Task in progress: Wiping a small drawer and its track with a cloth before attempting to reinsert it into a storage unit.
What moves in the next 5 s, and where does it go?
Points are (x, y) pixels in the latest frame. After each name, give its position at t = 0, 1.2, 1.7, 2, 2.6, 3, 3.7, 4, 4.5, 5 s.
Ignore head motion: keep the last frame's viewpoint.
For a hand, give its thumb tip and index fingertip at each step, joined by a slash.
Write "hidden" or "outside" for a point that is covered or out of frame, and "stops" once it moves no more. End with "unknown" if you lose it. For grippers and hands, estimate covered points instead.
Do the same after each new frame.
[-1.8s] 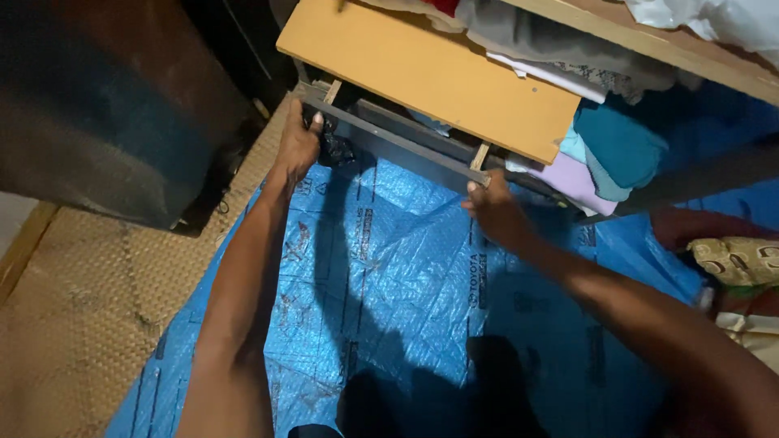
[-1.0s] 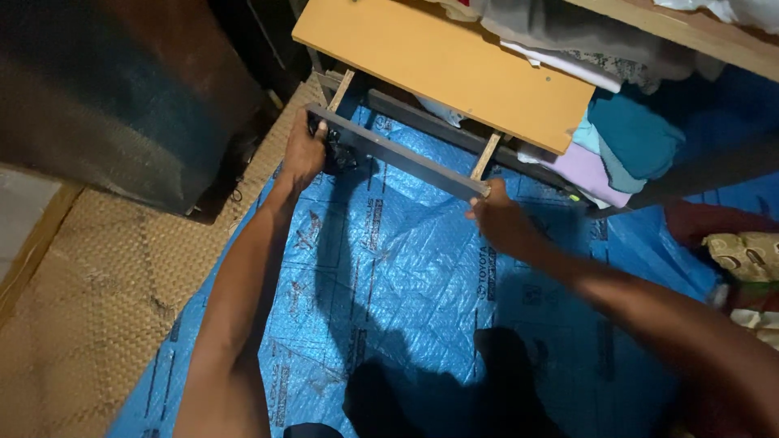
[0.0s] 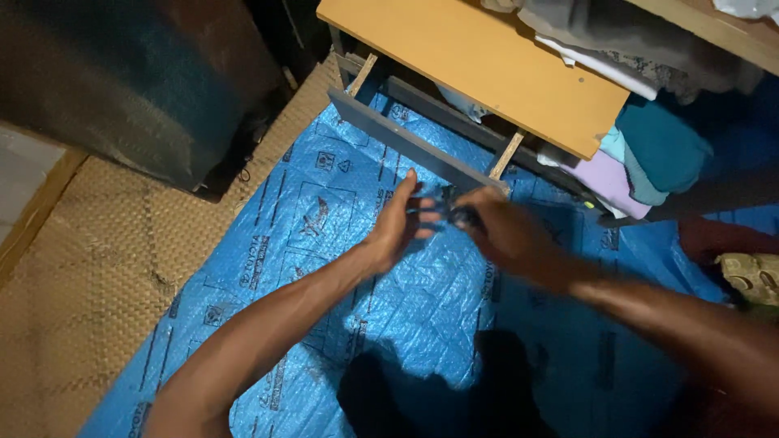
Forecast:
small wooden drawer with gray front: (422, 134) (407, 139) (411, 136) (420, 144) (407, 145) stops
crumpled black cloth: (455, 212) (481, 177) (444, 154) (356, 99) (418, 149) (346, 96) (382, 84) (383, 85) (362, 103) (368, 109)
left hand: (404, 171)/(437, 185) (402, 136)/(358, 136) (383, 144)/(365, 137) (395, 158)/(381, 142) (383, 148)/(379, 146) (385, 150)/(364, 146) (385, 152)/(368, 152) (384, 153)/(368, 153) (386, 154)/(381, 153) (386, 151)/(370, 151)
right hand: (459, 228)/(455, 218) (490, 187)/(491, 173) (446, 159)/(448, 159) (354, 103)/(361, 92) (412, 154)/(422, 157) (343, 101)/(353, 94) (378, 75)/(389, 65) (389, 65)/(396, 67) (359, 109)/(359, 103) (373, 108)/(369, 99)

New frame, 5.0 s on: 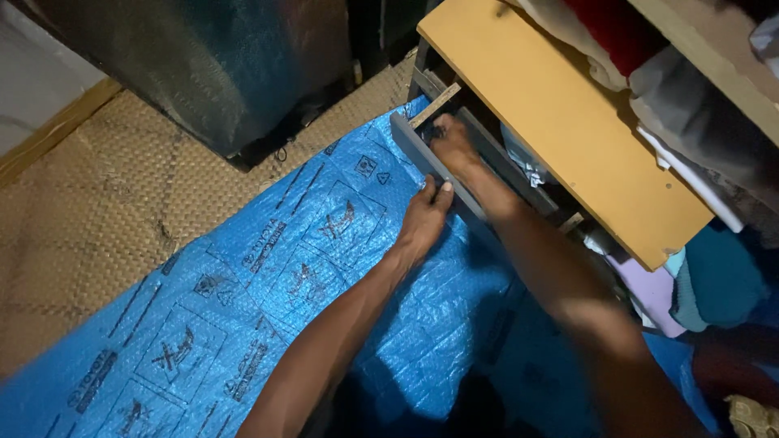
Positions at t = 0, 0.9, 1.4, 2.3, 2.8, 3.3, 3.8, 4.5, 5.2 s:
small wooden drawer with gray front: (470, 184) (472, 188) (470, 195) (471, 199) (478, 199) (493, 201) (491, 202) (487, 204) (529, 235)
crumpled black cloth: (436, 130) (437, 143) (498, 233) (530, 248) (550, 257) (551, 239) (527, 244) (538, 246) (569, 292)
left hand: (449, 184)/(429, 175) (451, 186)/(433, 176) (441, 183)/(424, 171) (435, 185)/(414, 174) (453, 178)/(416, 173) (467, 190)/(420, 174) (463, 189)/(416, 176) (463, 190)/(416, 175) (482, 233)/(454, 192)
right hand: (441, 131)/(440, 121) (440, 156)/(436, 158) (507, 248)/(499, 244) (504, 241)/(504, 238) (556, 276)/(561, 270) (568, 233)/(595, 221) (526, 246)/(519, 245) (537, 259)/(545, 238) (596, 292)/(585, 279)

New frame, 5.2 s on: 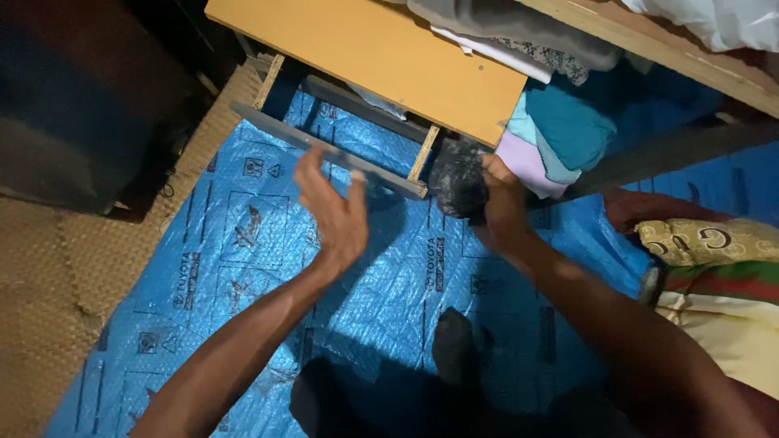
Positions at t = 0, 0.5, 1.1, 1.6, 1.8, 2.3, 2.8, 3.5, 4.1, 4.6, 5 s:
small wooden drawer with gray front: (337, 137) (337, 137) (337, 137) (337, 137) (337, 137) (337, 137) (351, 144) (354, 140) (351, 137) (344, 137) (337, 139)
crumpled black cloth: (459, 179) (426, 183) (414, 162) (423, 181) (407, 180) (472, 185) (459, 149) (459, 145) (452, 145) (443, 176) (414, 200)
left hand: (346, 168)/(304, 145) (431, 193)/(422, 158) (395, 169)/(393, 147) (415, 196)/(403, 125) (412, 191)/(416, 163) (382, 182)/(351, 143) (386, 155)/(331, 163) (371, 152)/(333, 159) (374, 152)/(331, 158) (369, 150)/(326, 156) (350, 151)/(339, 152)
right hand: (479, 166)/(466, 160) (439, 166)/(430, 152) (431, 152)/(433, 138) (430, 160)/(436, 144) (424, 167)/(422, 163) (472, 185)/(482, 178) (461, 141)/(469, 126) (460, 151)/(466, 134) (453, 151)/(456, 145) (447, 187)/(440, 176) (427, 200)/(424, 186)

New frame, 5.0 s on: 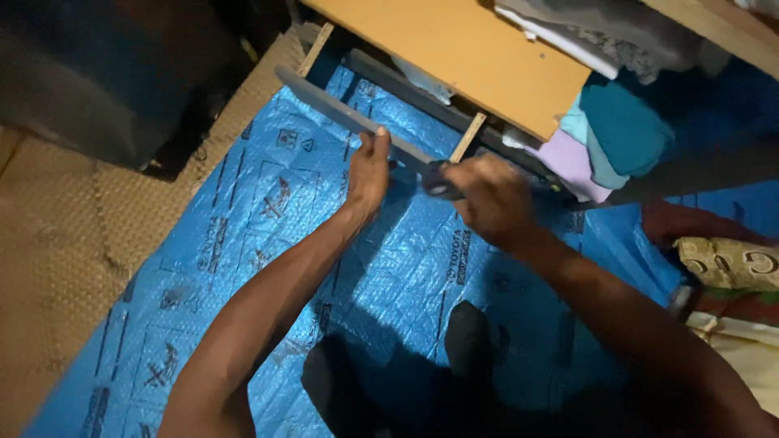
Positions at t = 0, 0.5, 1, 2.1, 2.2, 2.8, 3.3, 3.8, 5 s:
left hand: (379, 130)/(366, 133) (381, 131)/(375, 138) (380, 128)/(372, 138) (220, 200)/(204, 191) (223, 198)/(206, 191) (255, 182)/(233, 166) (262, 177)/(239, 161) (291, 160)/(268, 140) (298, 135)/(276, 121)
right hand: (453, 183)/(453, 168) (442, 216)/(446, 210) (443, 207)/(450, 207) (315, 115)/(320, 103) (328, 129)/(334, 121) (300, 112)/(305, 104) (334, 131)/(338, 122) (391, 184)/(395, 173) (350, 165)/(346, 150)

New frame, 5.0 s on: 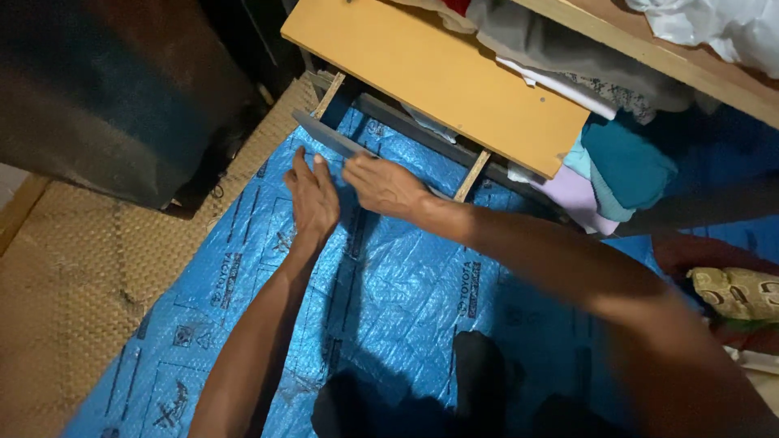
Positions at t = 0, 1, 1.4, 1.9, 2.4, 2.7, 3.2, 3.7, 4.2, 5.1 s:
crumpled black cloth: hidden (385, 153) (402, 137) (394, 91) (290, 24) (308, 45) (475, 139) (559, 189) (512, 134) (551, 169)
left hand: (320, 158)/(300, 146) (333, 168)/(308, 151) (358, 165)/(323, 141) (407, 185)/(355, 135) (404, 188)/(359, 138) (397, 184)/(354, 139) (400, 188)/(371, 142) (400, 190)/(385, 149) (400, 187)/(391, 148) (401, 185)/(395, 150)
right hand: (368, 187)/(364, 173) (405, 162)/(393, 141) (423, 157)/(412, 132) (419, 108)/(387, 86) (299, 33)/(274, 17) (326, 45)/(306, 23) (503, 156)/(466, 145) (587, 215)/(552, 200) (525, 159)/(511, 132) (550, 192)/(554, 174)

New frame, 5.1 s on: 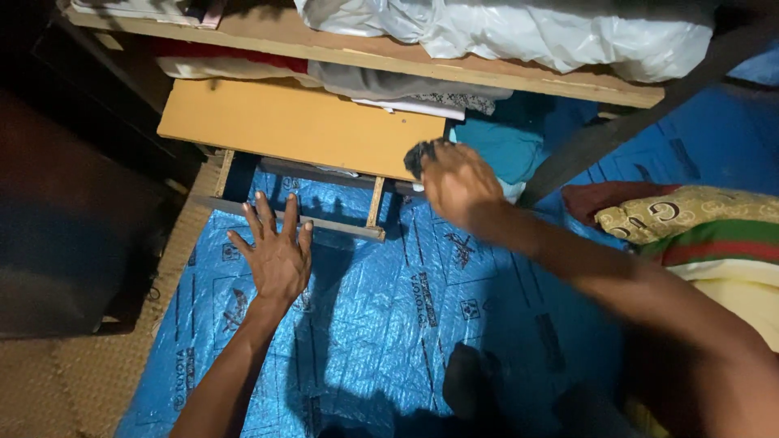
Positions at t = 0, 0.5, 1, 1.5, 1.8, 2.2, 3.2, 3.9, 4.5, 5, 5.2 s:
crumpled black cloth: (422, 158) (371, 144) (266, 108) (269, 111) (274, 113) (159, 89) (289, 111) (340, 182) (306, 192) (298, 194) (261, 157)
left hand: (307, 225)/(290, 196) (300, 230)/(280, 198) (304, 231)/(282, 201) (300, 228)/(265, 199) (278, 220)/(226, 201) (281, 214)/(227, 191) (279, 220)/(233, 197) (285, 224)/(241, 196) (291, 224)/(252, 196) (284, 226)/(244, 199) (281, 224)/(235, 197)
right hand: (429, 178)/(428, 161) (359, 186)/(369, 142) (264, 153)/(269, 100) (275, 150)/(271, 102) (276, 162)/(278, 104) (161, 132)/(164, 78) (306, 130)/(296, 103) (357, 185)/(361, 179) (327, 197)/(320, 183) (325, 193)/(290, 185) (296, 164)/(266, 153)

